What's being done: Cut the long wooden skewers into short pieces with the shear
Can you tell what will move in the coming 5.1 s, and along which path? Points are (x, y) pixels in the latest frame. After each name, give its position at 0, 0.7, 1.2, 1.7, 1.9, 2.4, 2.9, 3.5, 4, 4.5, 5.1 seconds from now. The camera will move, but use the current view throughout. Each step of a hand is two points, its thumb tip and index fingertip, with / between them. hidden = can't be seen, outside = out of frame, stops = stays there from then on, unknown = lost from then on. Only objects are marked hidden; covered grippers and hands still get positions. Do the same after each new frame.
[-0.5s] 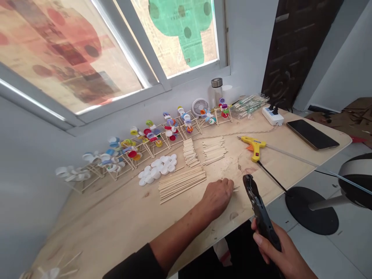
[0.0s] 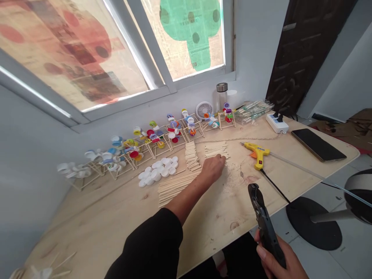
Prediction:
black shear: (254, 229) (241, 234) (214, 207) (199, 189) (196, 189) (195, 195) (203, 185) (206, 182) (208, 185) (209, 184) (218, 232)
long wooden skewer: hidden (183, 197) (189, 214) (183, 235) (183, 236) (184, 237) (190, 227) (193, 224) (195, 224) (195, 224) (165, 217)
short wooden stick: hidden hidden (169, 223) (176, 240) (180, 240) (180, 238) (188, 232) (189, 232) (192, 230) (191, 232) (149, 255)
left hand: (222, 165)/(222, 164) (171, 205)/(176, 207) (177, 241)/(183, 231) (185, 242)/(185, 258) (187, 243)/(186, 261) (189, 244)/(184, 262) (190, 241)/(196, 251) (195, 242)/(194, 256) (197, 244)/(197, 256) (197, 245)/(196, 259) (161, 241)/(161, 256)

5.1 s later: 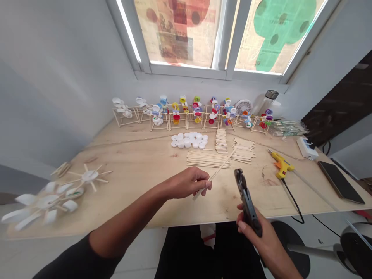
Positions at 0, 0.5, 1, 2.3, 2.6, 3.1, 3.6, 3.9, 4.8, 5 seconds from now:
black shear: (248, 202) (235, 203) (234, 201) (232, 199) (232, 199) (230, 202) (231, 207) (229, 203) stops
long wooden skewer: (217, 171) (232, 177) (232, 178) (232, 180) (233, 180) (236, 180) (241, 184) (237, 181) stops
short wooden stick: (201, 191) hidden hidden hidden hidden hidden (224, 191) (223, 193) (220, 187) (220, 186)
left hand: (214, 185)/(207, 196) (213, 190)/(209, 200) (213, 188)/(209, 197) (212, 186)/(216, 188) (215, 184)/(219, 185) (217, 185)/(221, 182) (218, 191)/(225, 185) (216, 189)/(225, 184) (220, 188)/(225, 187) (221, 187)/(224, 188)
right hand: (240, 220)/(238, 209) (230, 225)/(228, 216) (229, 221)/(227, 216) (226, 213)/(227, 219) (226, 215)/(228, 221) (224, 218)/(226, 221) (226, 221)/(232, 228) (226, 218)/(230, 222) (228, 220)/(229, 216) (228, 220)/(230, 215)

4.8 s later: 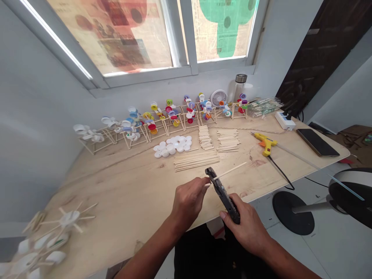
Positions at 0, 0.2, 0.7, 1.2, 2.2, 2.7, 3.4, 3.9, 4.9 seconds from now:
black shear: (223, 195) (223, 195) (223, 193) (223, 193) (223, 191) (223, 195) (222, 193) (221, 190) (258, 188)
long wooden skewer: (224, 173) (224, 172) (224, 172) (226, 174) (223, 170) (222, 173) (221, 172) (203, 178) (221, 176)
short wooden stick: (207, 185) (206, 184) (205, 183) (206, 183) (210, 184) (202, 182) (202, 182) (202, 180) (218, 181)
left hand: (207, 186)/(212, 183) (207, 186)/(211, 185) (206, 183)/(210, 190) (207, 184)/(213, 186) (206, 183)/(212, 180) (208, 183)/(205, 196) (207, 183)/(206, 192) (206, 181)/(209, 180) (222, 175)/(222, 174)
right hand: (223, 212)/(224, 208) (223, 212)/(225, 207) (224, 210)/(225, 202) (223, 209)/(225, 202) (222, 207)/(227, 208) (222, 210)/(228, 211) (222, 209)/(225, 207) (221, 206)/(227, 209) (251, 200)/(250, 206)

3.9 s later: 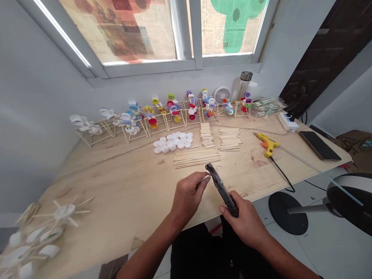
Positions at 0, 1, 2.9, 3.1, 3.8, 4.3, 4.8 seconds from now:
black shear: (222, 190) (260, 190) (259, 188) (251, 188) (248, 192) (247, 192) (249, 196)
long wooden skewer: (205, 177) (223, 176) hidden hidden hidden hidden hidden
long wooden skewer: hidden hidden hidden (196, 163) (196, 168) (171, 159) (175, 168)
short wooden stick: (204, 179) (219, 181) hidden hidden hidden hidden hidden
left hand: (208, 180)/(211, 180) (223, 174)/(223, 174) (208, 163)/(208, 165) (192, 167)/(195, 170) (192, 169)/(197, 169) (179, 168)/(183, 167) (184, 177)/(188, 175)
right hand: (222, 207)/(228, 209) (253, 202)/(251, 207) (253, 199)/(251, 203) (245, 201)/(243, 206) (240, 207)/(239, 209) (239, 210)/(238, 209) (241, 214)/(240, 212)

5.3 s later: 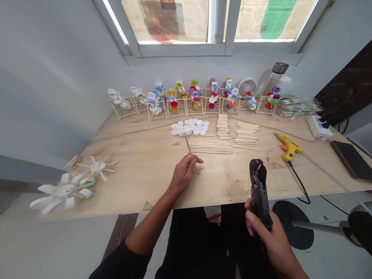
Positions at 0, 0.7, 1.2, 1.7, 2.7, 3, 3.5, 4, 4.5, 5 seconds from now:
black shear: (260, 195) (260, 195) (257, 196) (238, 201) (236, 196) (238, 196) stops
long wooden skewer: (189, 150) (192, 153) (197, 155) (227, 168) (236, 174) (238, 175) (238, 175) (238, 177) (238, 177) (243, 178)
left hand: (196, 160)/(201, 163) (197, 165)/(198, 167) (199, 166)/(200, 172) (216, 186)/(206, 197) (214, 185)/(208, 192) (215, 186)/(208, 193) (214, 186)/(209, 190) (214, 185)/(209, 188) (222, 183)/(214, 187) (229, 181)/(224, 186)
right hand: (247, 211)/(246, 207) (247, 210)/(245, 207) (245, 211)/(244, 208) (233, 221)/(230, 214) (230, 216)/(230, 213) (231, 215)/(232, 213) (232, 214)/(235, 217) (231, 212)/(235, 219) (232, 211)/(234, 217) (232, 211)/(236, 220)

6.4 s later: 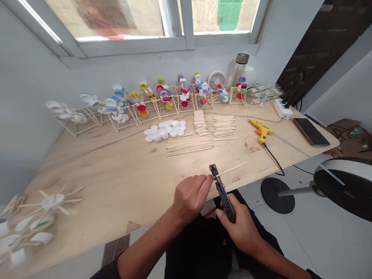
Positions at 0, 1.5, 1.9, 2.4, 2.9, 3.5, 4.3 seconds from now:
long wooden skewer: (225, 172) (221, 171) (224, 173) (225, 172) (222, 172) (222, 171) (207, 177)
left hand: (207, 184)/(213, 179) (205, 181)/(210, 176) (207, 183)/(212, 181) (209, 182)/(211, 186) (207, 182)/(211, 179) stops

